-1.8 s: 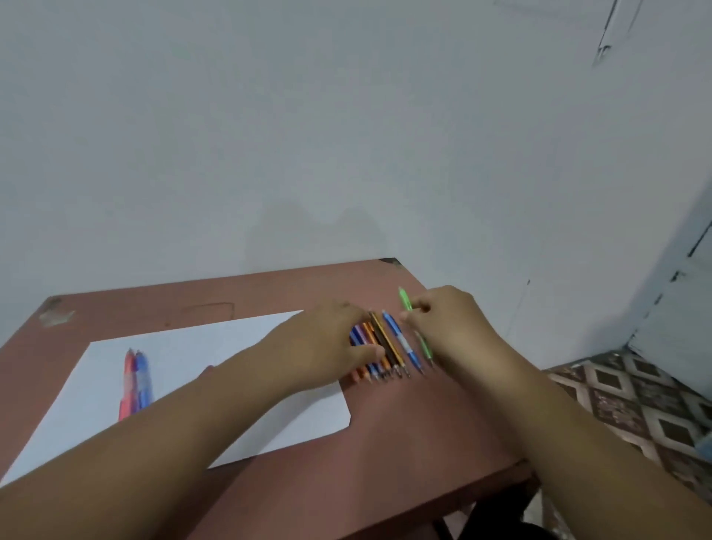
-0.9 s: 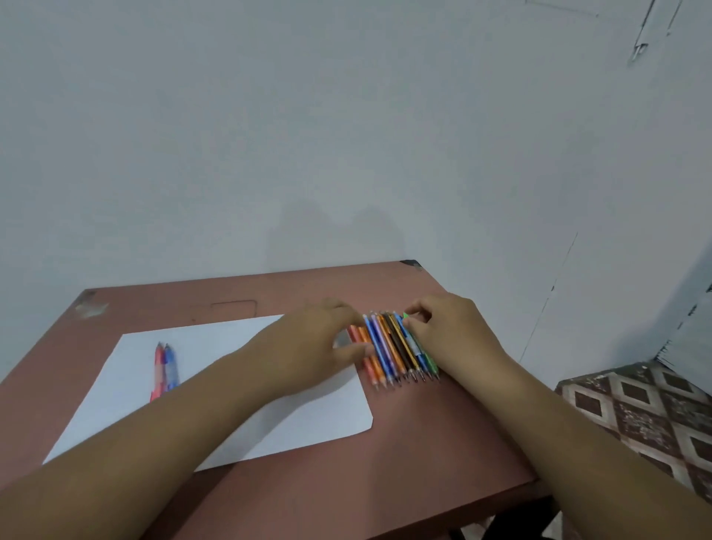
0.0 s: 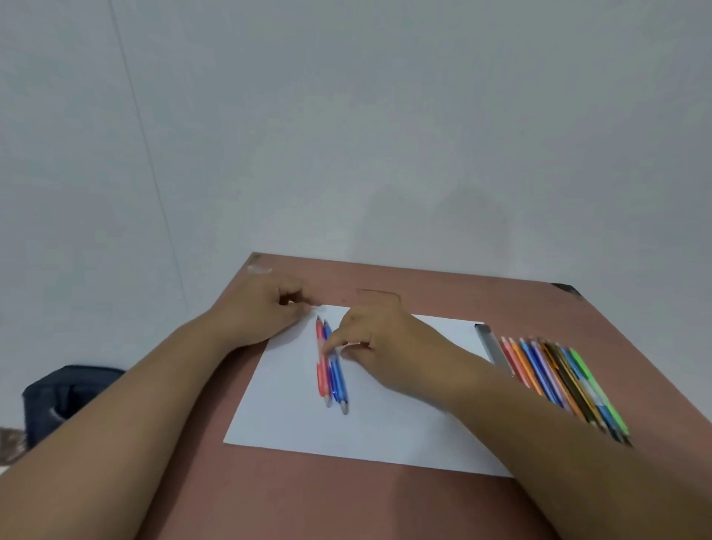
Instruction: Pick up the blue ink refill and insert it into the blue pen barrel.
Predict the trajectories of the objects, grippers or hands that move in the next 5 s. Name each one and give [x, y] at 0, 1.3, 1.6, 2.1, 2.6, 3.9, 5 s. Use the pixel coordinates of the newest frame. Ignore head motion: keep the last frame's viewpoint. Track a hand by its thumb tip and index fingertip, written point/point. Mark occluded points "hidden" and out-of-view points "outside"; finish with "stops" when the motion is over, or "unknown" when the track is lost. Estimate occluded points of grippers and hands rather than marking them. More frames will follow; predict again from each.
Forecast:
blue mechanical pencil: [335, 366] [375, 275] [371, 283] [350, 298] [351, 311] [374, 306] [378, 314]
small clear pencil cap: [345, 409] [398, 251] [404, 267] [416, 316] hidden [414, 327] [414, 327]
tiny white pencil eraser: hidden hidden hidden [385, 297] [386, 313] [416, 343] [416, 343]
left hand: [308, 306]/[319, 305] [375, 276]/[379, 275] [371, 288]/[378, 284] [352, 303]/[355, 300] [353, 316]/[355, 313] [376, 313]/[377, 305] [357, 308]/[368, 298]
right hand: [341, 348]/[321, 346] [375, 295]/[370, 300] [411, 268]/[408, 257] [422, 312]/[416, 321] [421, 325]/[414, 333] [404, 308]/[402, 305] [421, 313]/[422, 319]

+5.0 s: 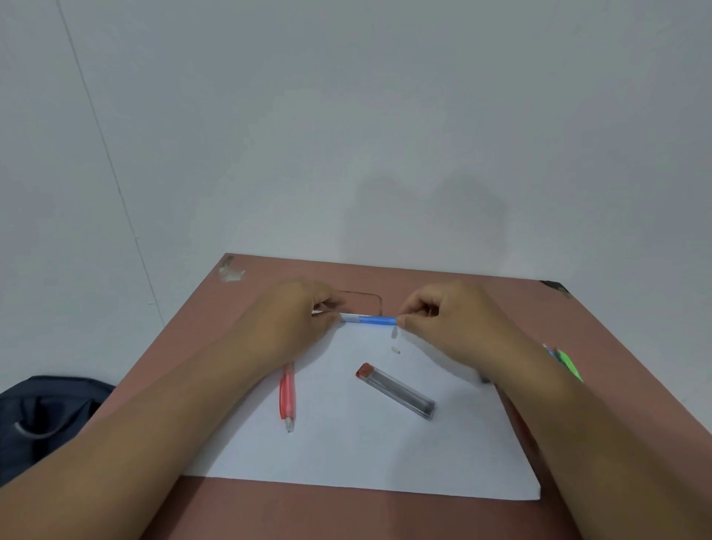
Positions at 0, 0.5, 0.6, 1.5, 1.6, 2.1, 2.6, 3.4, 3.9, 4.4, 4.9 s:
clear lead case with red lid: [395, 391] [391, 398] [392, 387] [377, 346] [378, 344] [393, 305] [392, 300] stops
left hand: [335, 312]/[346, 301] [344, 318]/[354, 318] [344, 326]/[353, 324] [357, 313]/[361, 303] [359, 313]/[365, 305] [340, 289]/[359, 290] [349, 315]/[366, 312] [352, 316]/[369, 314] [352, 300]/[362, 303] [356, 309]/[355, 314] [350, 306]/[354, 311]
right hand: [401, 317]/[402, 323] [367, 390]/[382, 374] [367, 384]/[382, 375] [366, 349]/[365, 327] [368, 347]/[365, 326] [388, 318]/[376, 298] [406, 322]/[373, 294] [404, 308]/[372, 269] [396, 302]/[377, 279] [396, 301]/[375, 277] [400, 295]/[380, 271]

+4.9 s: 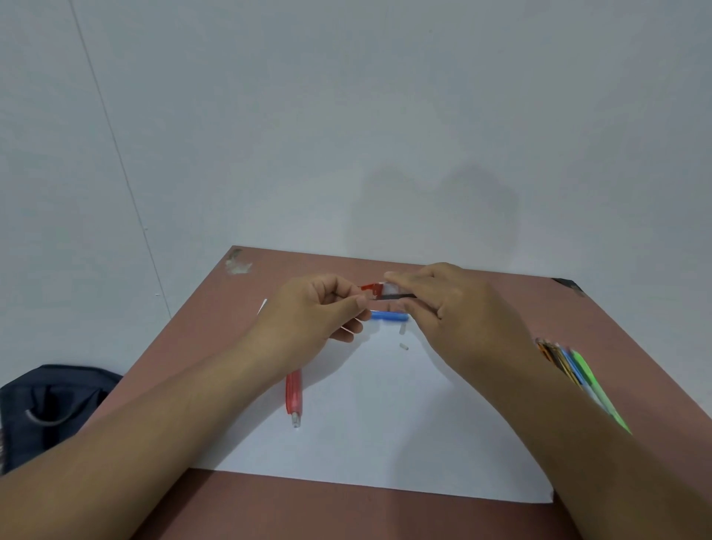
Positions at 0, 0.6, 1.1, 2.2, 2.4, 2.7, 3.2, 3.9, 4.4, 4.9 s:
blue mechanical pencil: [377, 315] [377, 315] [377, 315] [377, 315] [377, 315] [377, 315] [377, 315] [363, 313] [354, 286] [354, 294]
clear lead case with red lid: [404, 293] [412, 286] [413, 280] [397, 310] [397, 311] [387, 357] [384, 381] stops
thin pencil lead refill: hidden [363, 285] [338, 259] [335, 260] [336, 261] [340, 267] [382, 292] [407, 279] [424, 265] [423, 262]
left hand: [358, 300]/[363, 306] [328, 276]/[332, 291] [301, 259]/[307, 272] [294, 258]/[306, 271] [296, 257]/[306, 274] [303, 256]/[309, 275] [351, 288]/[352, 299] [352, 310]/[357, 309] [335, 290]/[341, 292] [343, 298]/[354, 294]
right hand: [410, 291]/[389, 266] [419, 288]/[401, 263] [412, 282]/[406, 270] [392, 304]/[389, 263] [391, 304]/[390, 267] [376, 344]/[357, 317] [394, 297]/[389, 270] [409, 286]/[405, 288] [416, 271]/[419, 266] [412, 270]/[415, 263]

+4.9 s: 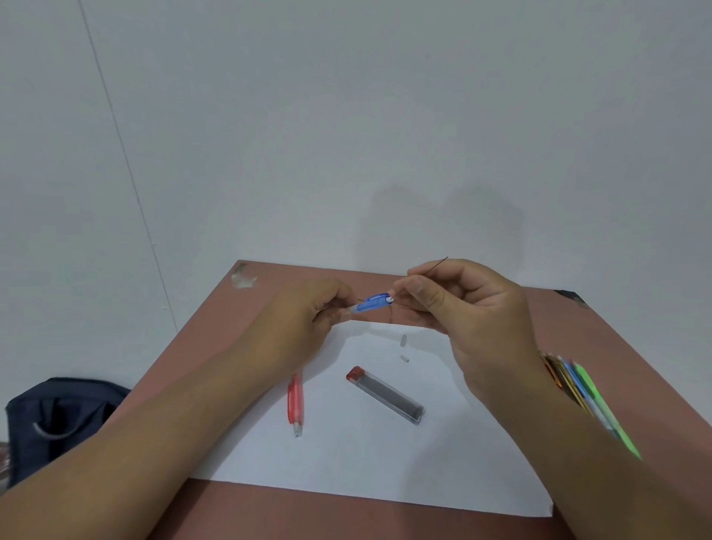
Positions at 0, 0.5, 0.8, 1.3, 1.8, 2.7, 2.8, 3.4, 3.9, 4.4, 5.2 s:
small clear pencil cap: [403, 341] [403, 341] [403, 341] [403, 341] [403, 341] [403, 341] [403, 341] [403, 341] [403, 341] [403, 341] [404, 301]
tiny white pencil eraser: [405, 359] [405, 359] [405, 359] [405, 359] [405, 359] [408, 283] [403, 285] [405, 292] [411, 299] [403, 296] hidden
right hand: [412, 285]/[414, 278] [411, 287]/[412, 279] [414, 285]/[415, 273] [404, 291]/[409, 272] [411, 314]/[405, 318] [418, 286]/[410, 280] [415, 288]/[406, 283] [422, 289]/[413, 291] [425, 293]/[414, 299] [410, 308]/[410, 299] [412, 298]/[408, 293]

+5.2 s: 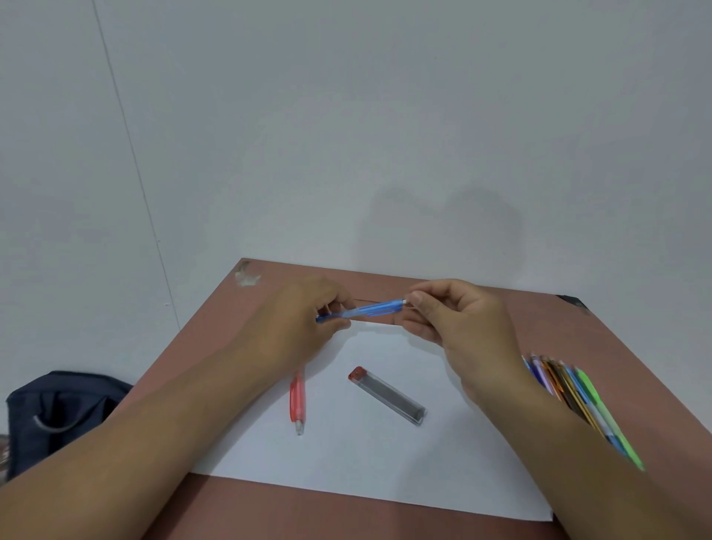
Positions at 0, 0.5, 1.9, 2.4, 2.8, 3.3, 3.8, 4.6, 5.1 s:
blue mechanical pencil: [360, 311] [362, 309] [417, 316] [464, 308] [469, 310] [471, 309] [472, 308] [471, 308] [466, 311]
small clear pencil cap: [408, 302] [411, 299] hidden [513, 275] [520, 277] [523, 277] [527, 278] hidden hidden
left hand: [346, 321]/[352, 314] [349, 318]/[351, 310] [397, 324]/[399, 328] [378, 287]/[418, 349] [377, 291]/[415, 352] [374, 290]/[414, 347] [372, 291]/[415, 350] [390, 344]/[413, 348] [404, 338]/[410, 349]
right hand: [416, 299]/[412, 294] [420, 295]/[416, 290] [460, 260]/[430, 280] [510, 267]/[503, 287] [517, 271]/[508, 290] [522, 277]/[515, 295] [523, 271]/[516, 294] [521, 277]/[517, 295] [516, 278]/[511, 297]

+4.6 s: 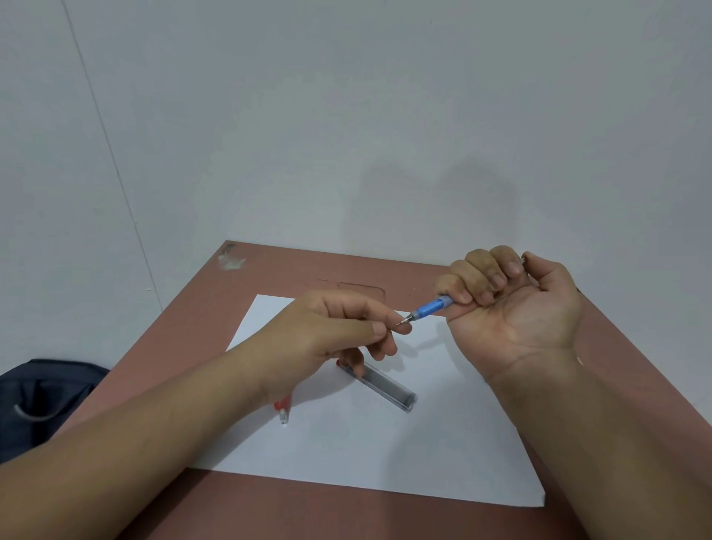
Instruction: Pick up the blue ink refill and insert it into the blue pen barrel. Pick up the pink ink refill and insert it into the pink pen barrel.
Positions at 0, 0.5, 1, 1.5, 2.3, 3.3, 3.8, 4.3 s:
blue mechanical pencil: [464, 291] [459, 293] [420, 261] [452, 266] [613, 404] stops
pink mechanical pencil: [283, 405] [283, 405] [283, 405] [283, 405] [283, 405] [283, 405] [314, 303] [388, 265]
small clear pencil cap: hidden hidden [473, 229] [453, 204] hidden hidden hidden hidden
left hand: [378, 329]/[403, 333] [394, 323]/[400, 334] [360, 297]/[365, 307] [438, 323]/[454, 312] [582, 416]/[564, 385] [214, 349]/[240, 346] [301, 342]/[322, 310] [362, 284]/[375, 288]
right hand: [517, 257]/[512, 276] [512, 258]/[507, 279] [456, 237]/[423, 242] [451, 257]/[439, 258] [619, 394]/[602, 410] [309, 349]/[269, 350] [334, 303]/[321, 311] [419, 248]/[414, 237]

